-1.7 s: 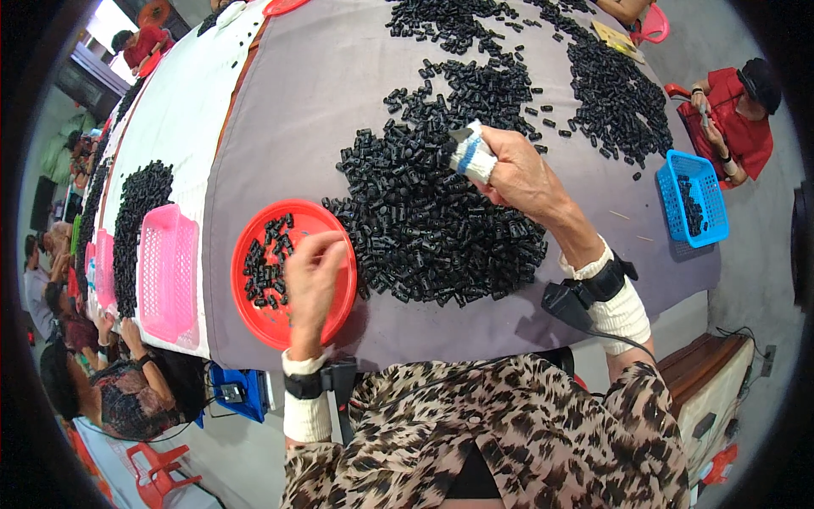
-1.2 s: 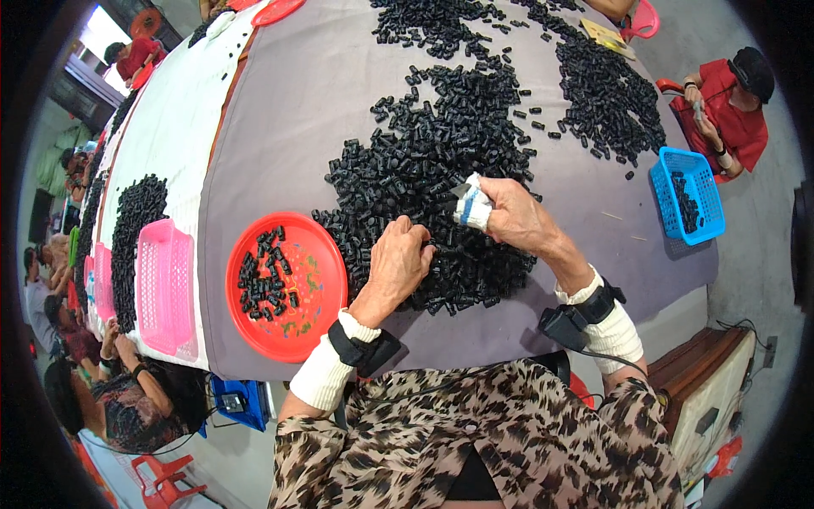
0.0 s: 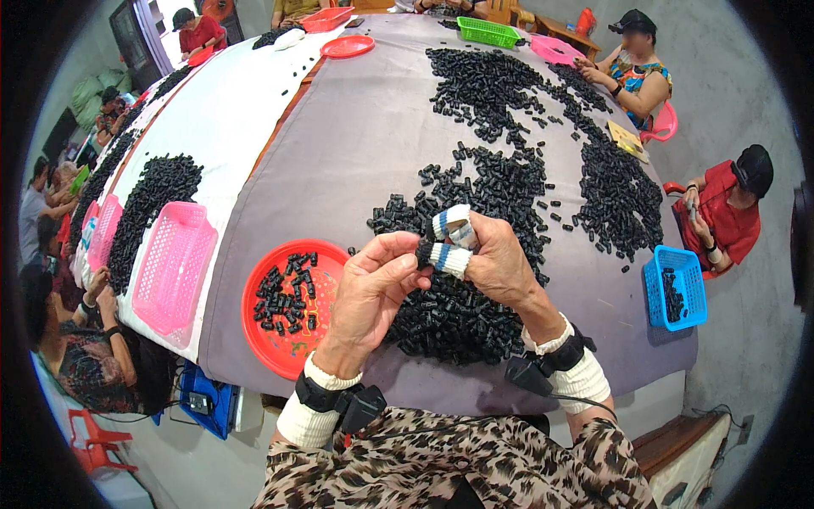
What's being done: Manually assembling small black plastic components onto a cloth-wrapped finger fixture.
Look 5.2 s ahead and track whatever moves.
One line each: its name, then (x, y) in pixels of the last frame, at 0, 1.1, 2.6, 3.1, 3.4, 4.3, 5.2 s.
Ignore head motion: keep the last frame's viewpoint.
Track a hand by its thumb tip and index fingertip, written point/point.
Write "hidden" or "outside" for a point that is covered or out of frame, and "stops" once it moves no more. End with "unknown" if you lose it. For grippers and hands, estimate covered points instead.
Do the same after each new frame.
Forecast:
small metal trimming blade: (463, 234) (446, 247) (460, 254) (444, 259) (439, 262) (435, 271) (436, 278)
small black plastic piece: (421, 251) (428, 262) (431, 265) (435, 273) (435, 278) (432, 285) (434, 290)
left hand: (406, 256)/(414, 238) (414, 255)/(427, 238) (417, 255)/(429, 245) (420, 261)/(433, 250) (424, 261)/(435, 251) (426, 265)/(434, 258) (427, 279)/(435, 264)
right hand: (433, 250)/(439, 238) (431, 283)/(442, 263) (440, 279)/(444, 273) (430, 295)/(442, 275) (429, 300)/(447, 281) (429, 302)/(443, 283) (437, 303)/(452, 290)

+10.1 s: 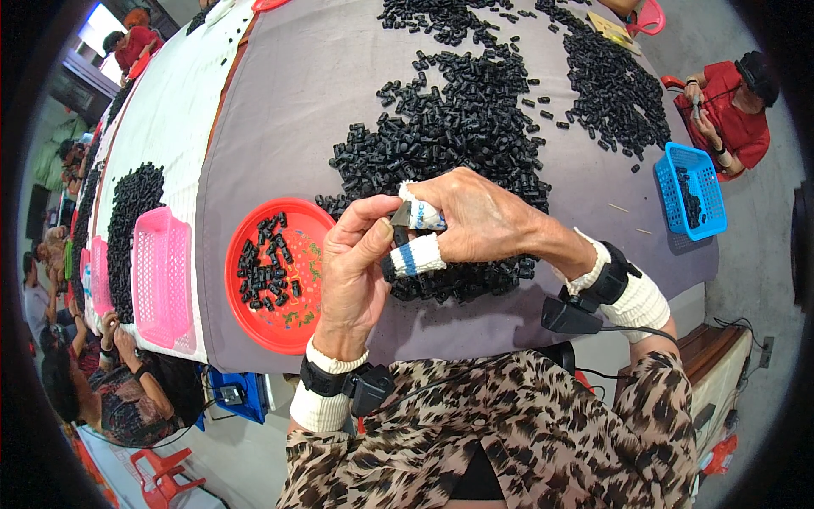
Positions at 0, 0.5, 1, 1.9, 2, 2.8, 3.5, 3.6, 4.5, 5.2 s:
small metal trimming blade: (402, 215) (408, 209) (408, 197) (401, 213) (401, 212) (408, 216) (405, 206) (405, 205) (401, 210) (399, 210)
small black plastic piece: (401, 234) (392, 224) (395, 217) (400, 233) (400, 233) (391, 226) (390, 223) (393, 224) stops
right hand: (408, 259)/(427, 229) (401, 251)/(424, 222) (402, 239)/(419, 207) (407, 260)/(425, 227) (408, 262)/(426, 228) (408, 261)/(416, 230) (404, 246)/(422, 214) (404, 244)/(422, 212) (403, 260)/(429, 222) (400, 256)/(427, 223)

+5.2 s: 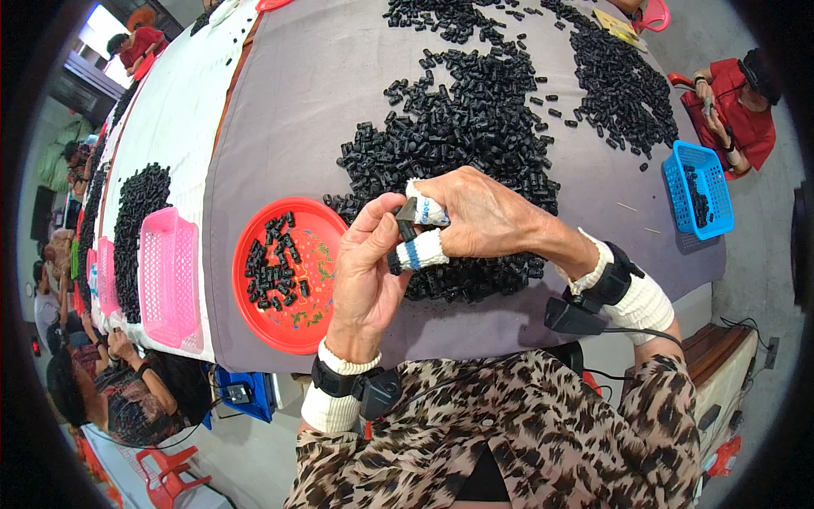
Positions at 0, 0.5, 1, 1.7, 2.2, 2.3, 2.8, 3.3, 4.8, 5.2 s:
small metal trimming blade: (408, 210) (413, 210) (411, 215) (413, 221) (410, 197) (407, 200) (404, 214) (406, 221) (469, 173) (466, 173)
left hand: (378, 218)/(393, 196) (380, 221)/(393, 199) (378, 220)/(394, 199) (388, 216)/(397, 198) (384, 222)/(388, 193) (378, 226)/(383, 195) (379, 232)/(384, 200) (387, 231)/(392, 202) (436, 221)/(429, 209) (423, 210)/(418, 203)
right hand: (410, 256)/(437, 222) (415, 254)/(431, 225) (419, 254)/(434, 226) (415, 261)/(434, 228) (408, 242)/(424, 210) (409, 243)/(423, 212) (415, 256)/(424, 227) (423, 251)/(435, 226) (484, 196)/(488, 194) (475, 197)/(478, 193)

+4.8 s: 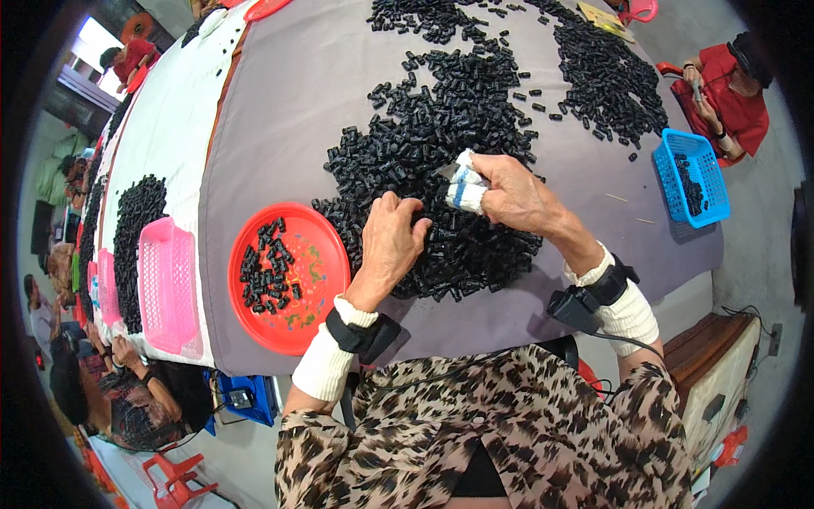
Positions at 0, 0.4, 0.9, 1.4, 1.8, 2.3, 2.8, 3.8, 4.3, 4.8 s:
small metal trimming blade: (448, 171) (444, 170) (374, 179) (351, 177) (360, 187) (362, 191) (376, 184) (377, 172) (368, 174) (363, 182)
small black plastic piece: hidden (414, 203) (348, 209) (330, 204) (351, 208) (356, 212) (362, 203) (356, 195) (355, 195) (358, 202)
left hand: (421, 220)/(414, 208) (406, 210)/(401, 203) (333, 216)/(330, 194) (308, 199)/(321, 174) (324, 196)/(341, 172) (334, 198)/(346, 175) (340, 190)/(355, 171) (346, 192)/(352, 166) (333, 192)/(344, 166) (339, 198)/(348, 172)
right hand: (463, 192)/(468, 190) (454, 193)/(458, 190) (368, 211)/(371, 193) (342, 219)/(360, 194) (358, 242)/(376, 193) (371, 231)/(392, 195) (373, 229)/(391, 200) (372, 222)/(391, 183) (364, 217)/(388, 181) (364, 224)/(389, 190)

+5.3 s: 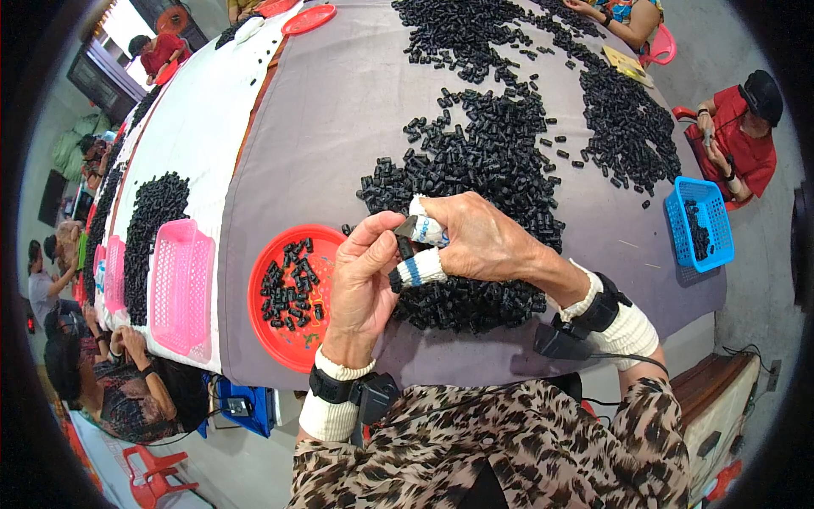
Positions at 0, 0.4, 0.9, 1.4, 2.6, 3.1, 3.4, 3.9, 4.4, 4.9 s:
small metal trimming blade: (407, 228) (409, 228) (413, 234) (415, 247) (420, 245) (419, 241) (418, 242) (421, 240) (423, 231) (413, 243)
small black plastic piece: (404, 246) (409, 246) (412, 252) (408, 247) (416, 259) (416, 258) (415, 260) (411, 257) (414, 251) (412, 261)
left hand: (385, 235)/(394, 215) (390, 234)/(402, 213) (392, 236)/(405, 217) (396, 238)/(407, 219) (400, 241)/(409, 225) (401, 243)/(410, 228) (400, 243)/(409, 231) (398, 244)/(403, 228) (403, 241)/(409, 223) (394, 244)/(405, 227)
right hand: (418, 258)/(433, 236) (422, 257)/(432, 237) (424, 262)/(437, 245) (436, 262)/(439, 246) (425, 275)/(441, 252) (418, 284)/(442, 252) (419, 283)/(442, 256) (420, 277)/(439, 249) (417, 273)/(438, 243) (425, 276)/(437, 253)

